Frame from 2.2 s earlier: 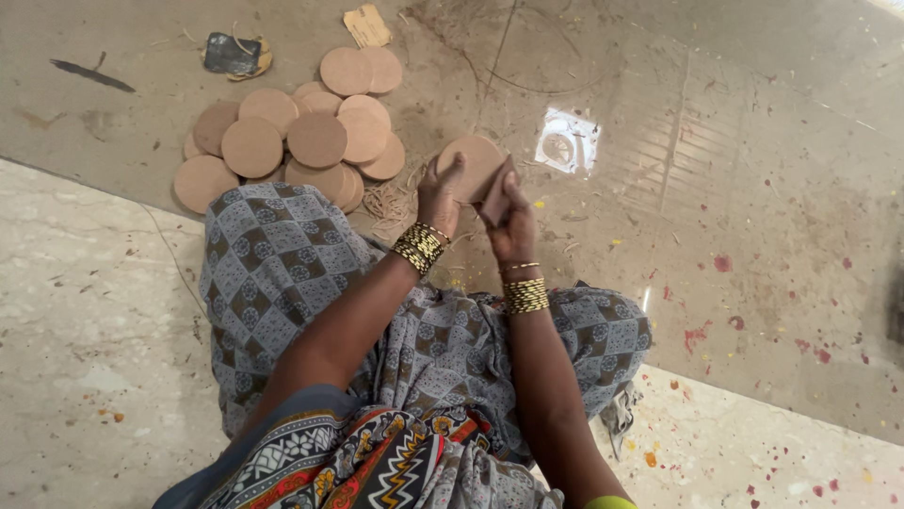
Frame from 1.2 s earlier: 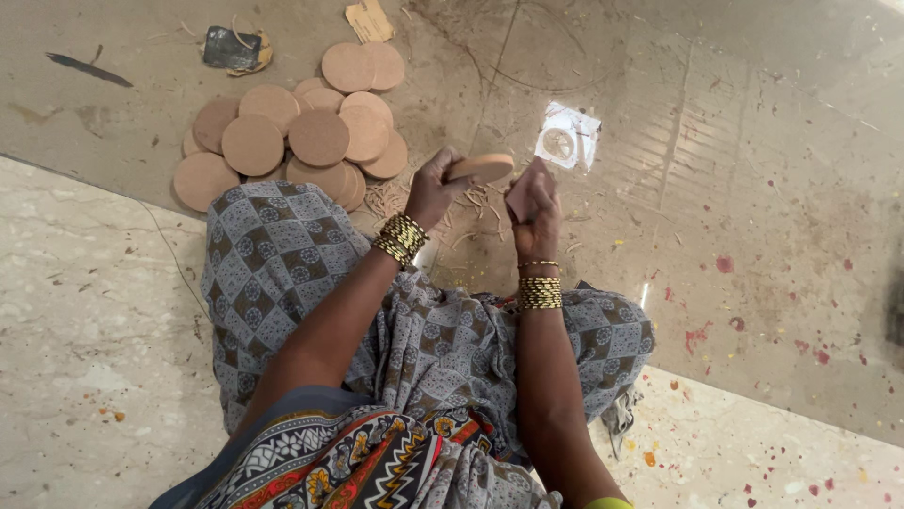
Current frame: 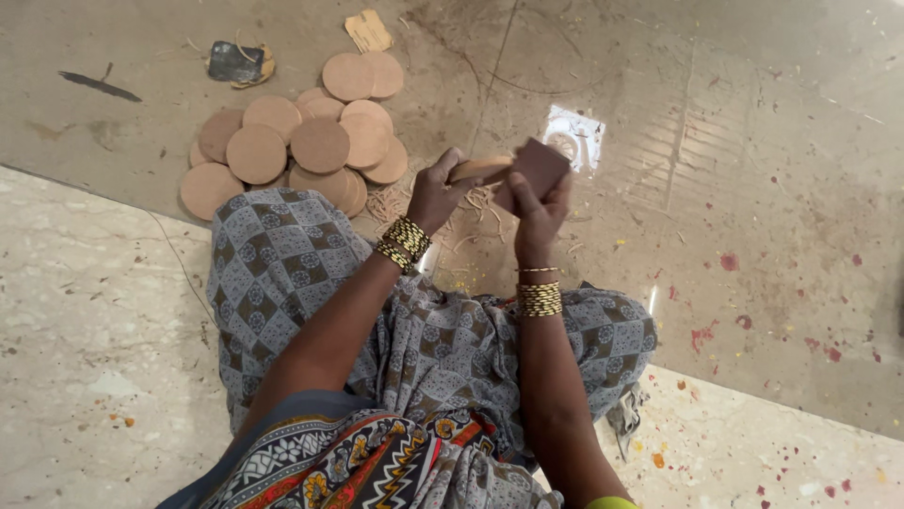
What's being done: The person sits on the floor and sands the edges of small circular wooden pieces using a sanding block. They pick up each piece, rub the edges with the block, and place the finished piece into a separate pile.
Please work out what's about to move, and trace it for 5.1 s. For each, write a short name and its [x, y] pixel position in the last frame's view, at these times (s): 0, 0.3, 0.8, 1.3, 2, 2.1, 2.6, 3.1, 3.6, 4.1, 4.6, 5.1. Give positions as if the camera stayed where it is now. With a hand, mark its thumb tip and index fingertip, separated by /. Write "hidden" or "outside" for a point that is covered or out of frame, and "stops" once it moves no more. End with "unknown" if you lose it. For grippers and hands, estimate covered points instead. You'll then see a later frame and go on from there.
dark brown sanding block: [533, 177] [523, 184] [519, 184] [500, 198] [399, 152] [404, 165] [390, 187] [406, 146] [491, 179] [495, 184] [509, 169] [513, 174]
round wooden disc: [482, 170] [482, 183] [478, 179] [464, 189] [337, 112] [331, 105] [324, 86] stops
round wooden disc: [319, 181] [319, 181] [319, 181] [319, 181] hidden hidden hidden [361, 136] [381, 146] [371, 168] stops
round wooden disc: hidden hidden hidden hidden hidden hidden hidden hidden [375, 150] [465, 187] [469, 173] [471, 168]
left hand: [478, 179]/[466, 166] [488, 193]/[474, 183] [492, 197]/[465, 163] [457, 168]/[462, 165] [341, 137]/[285, 140] [339, 139]/[271, 167] [361, 164]/[320, 160] [369, 138]/[350, 128] [370, 123]/[345, 128] [472, 189]/[468, 184] [479, 174]/[476, 166] [456, 156]/[449, 155]
right hand: [517, 177]/[544, 151] [516, 186]/[529, 163] [509, 187]/[527, 161] [489, 191]/[499, 183] [386, 136]/[396, 125] [383, 155]/[392, 143] [374, 183]/[380, 174] [398, 144]/[403, 126] [486, 176]/[489, 162] [492, 175]/[487, 166] [495, 166]/[510, 151] [518, 164]/[511, 163]

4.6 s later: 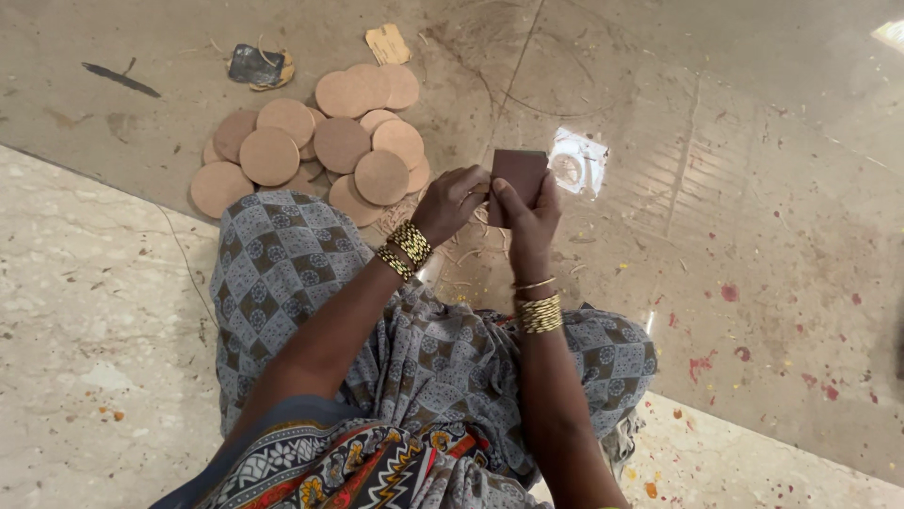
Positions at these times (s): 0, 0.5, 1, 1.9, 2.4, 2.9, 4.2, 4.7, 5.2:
dark brown sanding block: [517, 187] [520, 191] [534, 196] [522, 190] [521, 208] [530, 187] [521, 193] [503, 191] [517, 188]
round wooden disc: [477, 188] [480, 183] [493, 190] [489, 187] [496, 181] [477, 184] [481, 183] [469, 172] [470, 173]
left hand: [487, 189]/[485, 181] [466, 171]/[459, 169] [485, 192]/[481, 184] [490, 196]/[489, 184] [495, 176]/[489, 170] [464, 167]/[471, 163] [489, 188]/[491, 169] [477, 180]/[483, 161] [476, 178]/[475, 163]
right hand: [504, 182]/[520, 169] [526, 183]/[519, 181] [537, 183]/[527, 185] [510, 185]/[524, 172] [534, 188]/[527, 183] [521, 191]/[533, 173] [513, 181]/[530, 178] [505, 179]/[518, 168] [527, 179]/[514, 181]

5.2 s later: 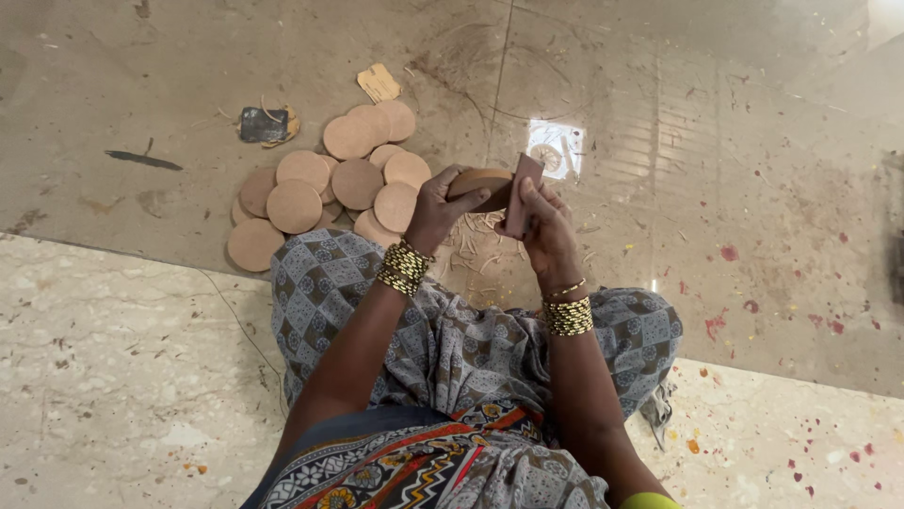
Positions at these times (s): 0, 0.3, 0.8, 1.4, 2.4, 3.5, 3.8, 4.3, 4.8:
dark brown sanding block: [523, 195] [510, 206] [537, 193] [533, 187] [528, 193] [413, 220] [424, 208] [431, 207] [497, 195]
round wooden disc: [398, 206] [398, 206] [398, 206] [398, 206] [398, 206] [398, 206] [403, 190] [427, 186] [439, 203]
round wooden disc: [480, 189] [475, 179] [489, 184] [467, 168] [487, 204] [344, 198] stops
round wooden disc: hidden hidden hidden hidden hidden hidden hidden [382, 195] [467, 207]
pale round wooden disc: [407, 174] [407, 174] [407, 174] [407, 174] [407, 174] [407, 174] [407, 174] [416, 155] [416, 156]
left hand: [486, 193]/[481, 179] [459, 181]/[460, 165] [475, 180]/[480, 174] [460, 166]/[454, 158] [499, 215]/[490, 197] [377, 206]/[377, 218] [387, 208]/[375, 217] [370, 191]/[365, 201] [471, 206]/[467, 200]
right hand: [531, 185]/[519, 189] [522, 193]/[506, 207] [534, 199]/[540, 185] [528, 195]/[543, 174] [530, 185]/[519, 182] [407, 221]/[407, 210] [413, 199]/[414, 193] [427, 202]/[421, 195] [500, 191]/[499, 182]

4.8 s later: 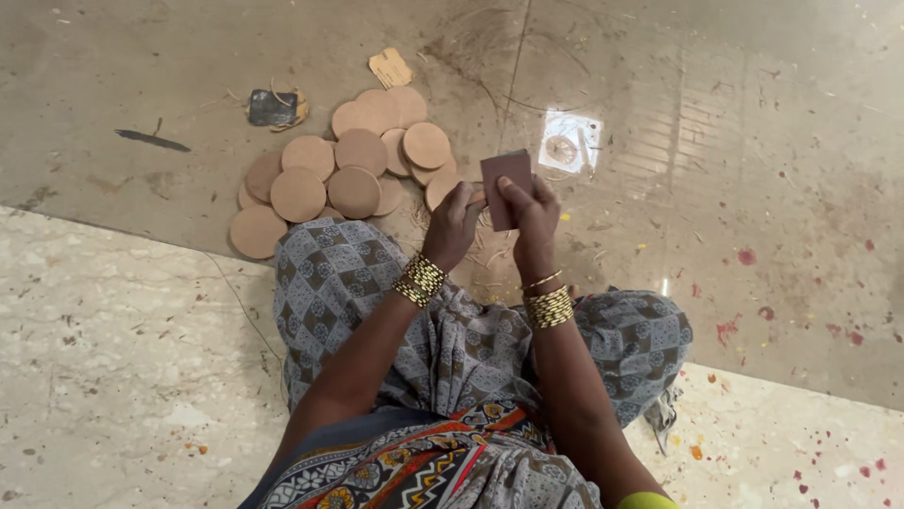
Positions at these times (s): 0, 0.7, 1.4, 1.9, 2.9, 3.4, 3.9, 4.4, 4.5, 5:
dark brown sanding block: [507, 188] [520, 180] [525, 179] [527, 181] [526, 173] [540, 184] [502, 213] [501, 199] [497, 203] [520, 207]
round wooden disc: [476, 199] [484, 188] [487, 185] [491, 195] [496, 178] [494, 187] [475, 188] [485, 209] stops
left hand: [480, 199]/[476, 192] [492, 193]/[496, 180] [491, 191]/[490, 174] [503, 203]/[494, 188] [476, 176]/[485, 165] [475, 178]/[486, 171] [449, 150]/[488, 156] [452, 152]/[511, 162] [449, 150]/[516, 159] [469, 156]/[501, 162]
right hand: [510, 184]/[510, 174] [521, 173]/[520, 169] [526, 173]/[525, 171] [524, 177]/[525, 175] [526, 176]/[532, 162] [549, 177]/[541, 183] [507, 209]/[505, 187] [495, 199]/[510, 184] [497, 207]/[512, 183] [515, 207]/[522, 196]

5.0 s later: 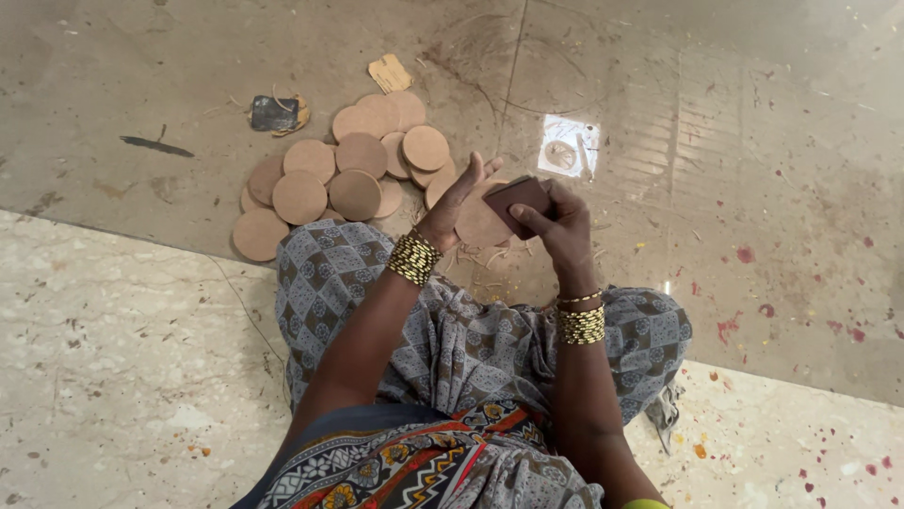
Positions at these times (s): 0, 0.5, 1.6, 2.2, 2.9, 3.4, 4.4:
dark brown sanding block: [518, 206] [515, 207] [537, 182] [397, 158] [377, 197] [481, 198] [577, 195]
round wooden disc: [484, 215] [492, 175] [485, 188] [357, 155] [333, 162] stops
round wooden disc: hidden hidden hidden hidden hidden [442, 188] [495, 189]
left hand: [468, 157]/[500, 163] [445, 148]/[488, 141] [486, 168]/[477, 176] [362, 157]/[341, 147] [340, 157]/[329, 181] [447, 188]/[448, 172] [501, 196]/[499, 176]
right hand: [514, 206]/[520, 196] [494, 211]/[498, 210] [536, 174]/[533, 169] [393, 151]/[393, 145] [367, 197]/[363, 193] [483, 198]/[475, 191] [579, 190]/[574, 177]

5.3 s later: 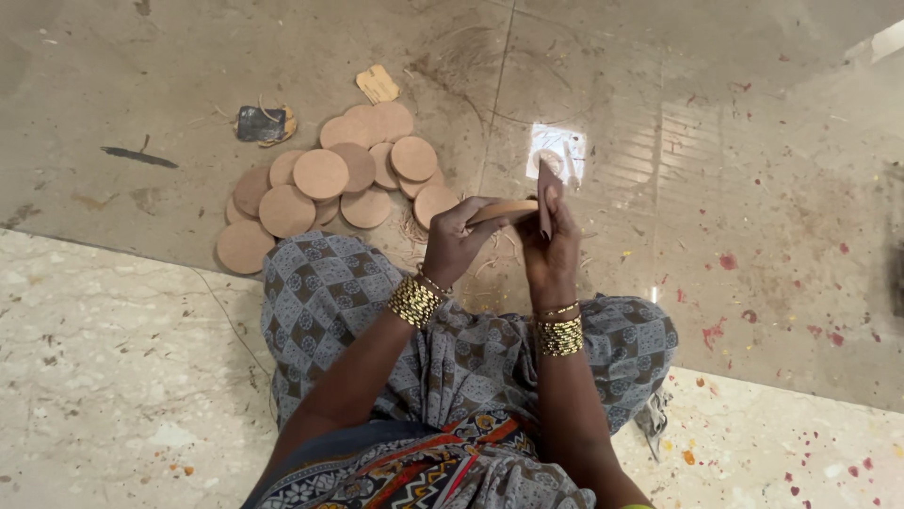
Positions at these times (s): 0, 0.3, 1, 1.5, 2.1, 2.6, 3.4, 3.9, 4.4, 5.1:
dark brown sanding block: [548, 198] [529, 203] [553, 194] [545, 193] [519, 211] [532, 200] [488, 216] [491, 229] [508, 239] [389, 187]
round wooden disc: [503, 212] [495, 222] [500, 210] [498, 210] [474, 201] [485, 195] [475, 214] [462, 213] [478, 221] [338, 174]
left hand: [507, 221]/[501, 202] [503, 231]/[500, 214] [512, 221]/[508, 197] [510, 216]/[509, 195] [462, 183]/[464, 181] [461, 186]/[465, 181] [438, 165]/[494, 161] [430, 168]/[470, 172] [461, 196]/[475, 200] [328, 172]/[327, 169]
right hand: [556, 195]/[546, 193] [528, 200]/[531, 196] [556, 189]/[552, 184] [548, 189]/[547, 181] [518, 211]/[525, 192] [533, 196]/[535, 184] [481, 211]/[496, 194] [481, 227]/[501, 198] [498, 216]/[499, 219] [379, 167]/[372, 160]

